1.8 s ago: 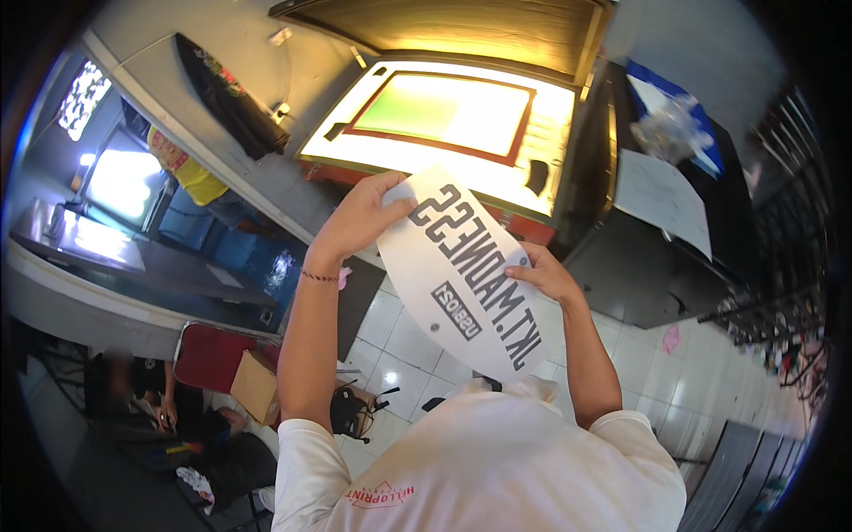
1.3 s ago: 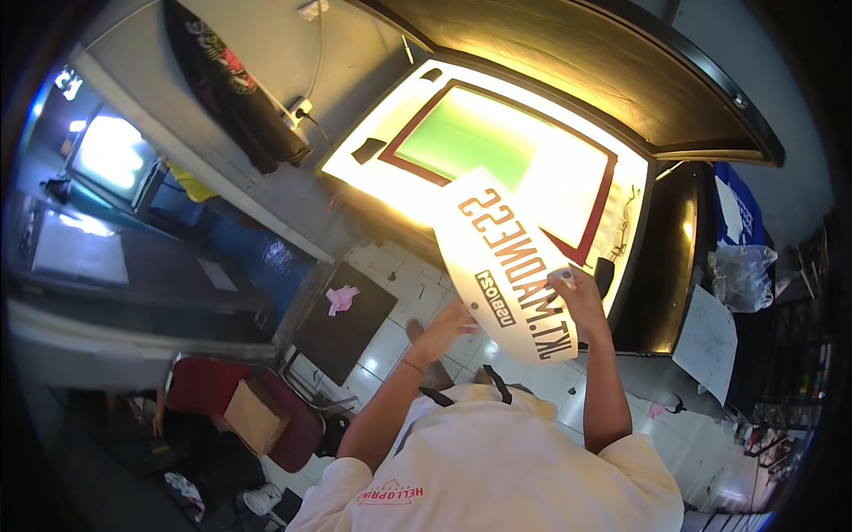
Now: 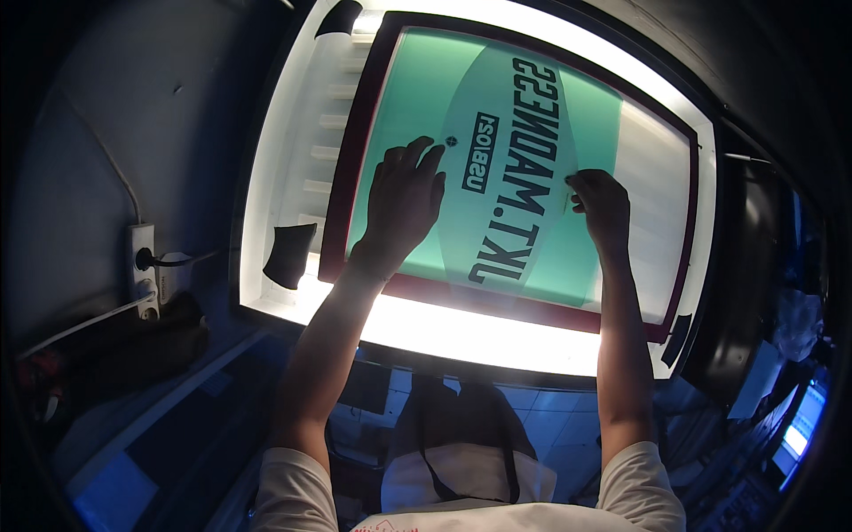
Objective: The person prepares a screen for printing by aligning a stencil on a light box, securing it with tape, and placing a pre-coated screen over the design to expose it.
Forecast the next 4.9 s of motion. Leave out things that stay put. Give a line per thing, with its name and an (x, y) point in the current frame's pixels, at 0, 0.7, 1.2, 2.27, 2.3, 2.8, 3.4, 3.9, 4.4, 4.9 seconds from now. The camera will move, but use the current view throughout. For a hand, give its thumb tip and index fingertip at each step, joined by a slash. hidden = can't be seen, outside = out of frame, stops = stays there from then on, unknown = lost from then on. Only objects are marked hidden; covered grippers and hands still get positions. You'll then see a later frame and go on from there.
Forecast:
JKT.MADNESS stencil film: (513, 173) (510, 172) (505, 164) (501, 161) stops

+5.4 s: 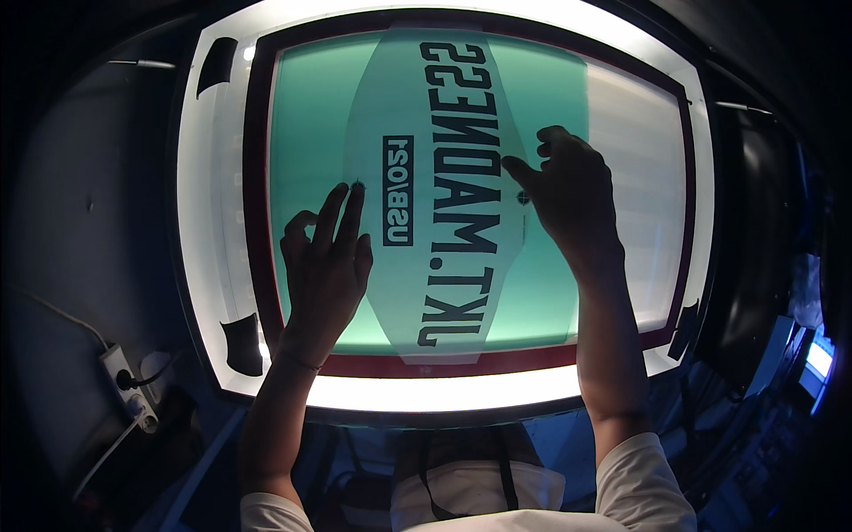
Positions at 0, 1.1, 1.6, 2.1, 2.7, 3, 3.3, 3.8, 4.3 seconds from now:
right hand: (515, 159)/(546, 150) (523, 149)/(528, 149) (531, 181)/(536, 184) stops

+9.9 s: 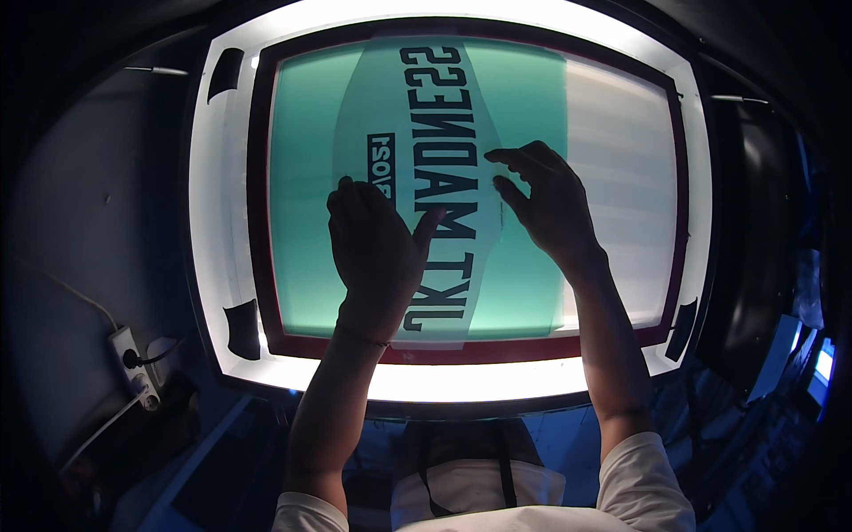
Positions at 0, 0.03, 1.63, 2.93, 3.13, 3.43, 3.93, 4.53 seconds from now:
JKT.MADNESS stencil film: (421, 188) (421, 188) (423, 170) stops
left hand: (436, 210)/(364, 187) (436, 210)/(364, 187) (412, 193)/(381, 144) (400, 192)/(371, 142) stops
right hand: (499, 181)/(499, 157) (498, 184)/(499, 158) (760, 410)/(765, 411) (754, 388)/(754, 382) (754, 388)/(756, 381) (762, 387)/(765, 379) (752, 395)/(761, 389) (756, 389)/(754, 380)

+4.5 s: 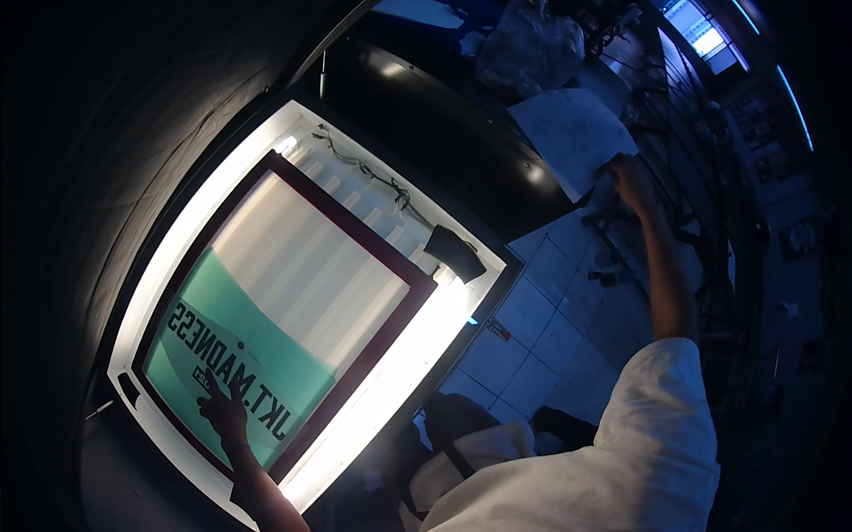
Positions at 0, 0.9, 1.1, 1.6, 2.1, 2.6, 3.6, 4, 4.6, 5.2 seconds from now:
small piece of clear tape: hidden (610, 154) (608, 153) (546, 143) (279, 311) (246, 334) (244, 326) (244, 326) hidden hidden
right hand: (614, 171)/(602, 170) (620, 160)/(599, 163) (621, 161)/(602, 168) (556, 150)/(549, 147) (285, 308)/(278, 302) (244, 329)/(243, 310) (240, 324)/(231, 268) (244, 311)/(240, 264) (509, 284)/(518, 262) (522, 298)/(529, 276)

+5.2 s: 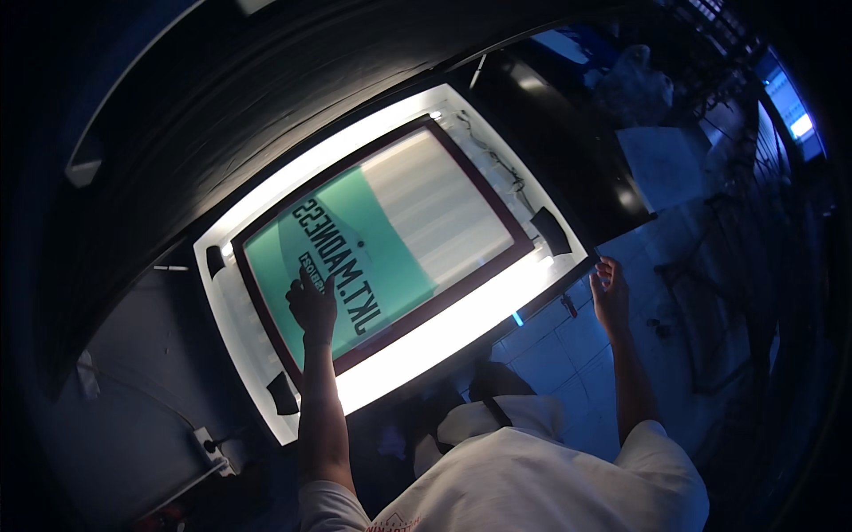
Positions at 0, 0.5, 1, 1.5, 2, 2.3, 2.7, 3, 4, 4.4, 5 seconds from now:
small piece of clear tape: hidden hidden hidden hidden (626, 126) (647, 130) (490, 203) (378, 258) (345, 269) (329, 266) (331, 265)
translucent white sheet: (664, 165) (664, 165) (653, 170) (644, 174) (647, 171) (657, 169) stops
left hand: (333, 278)/(304, 268) (603, 168)/(597, 152) (639, 135)/(636, 129) (634, 126)/(630, 129) (629, 128)/(622, 127) (643, 132)/(636, 131) (487, 223)/(485, 215) (385, 279)/(376, 265) (335, 290)/(312, 278) stops
right hand: (594, 275)/(603, 259) (654, 152)/(656, 142) (649, 129)/(647, 128) (657, 126)/(655, 123) (672, 124)/(670, 123) (650, 134)/(649, 135) (497, 226)/(480, 180) (389, 269)/(372, 251) (345, 263)/(344, 262) (333, 263)/(330, 262) (336, 264)/(333, 263)

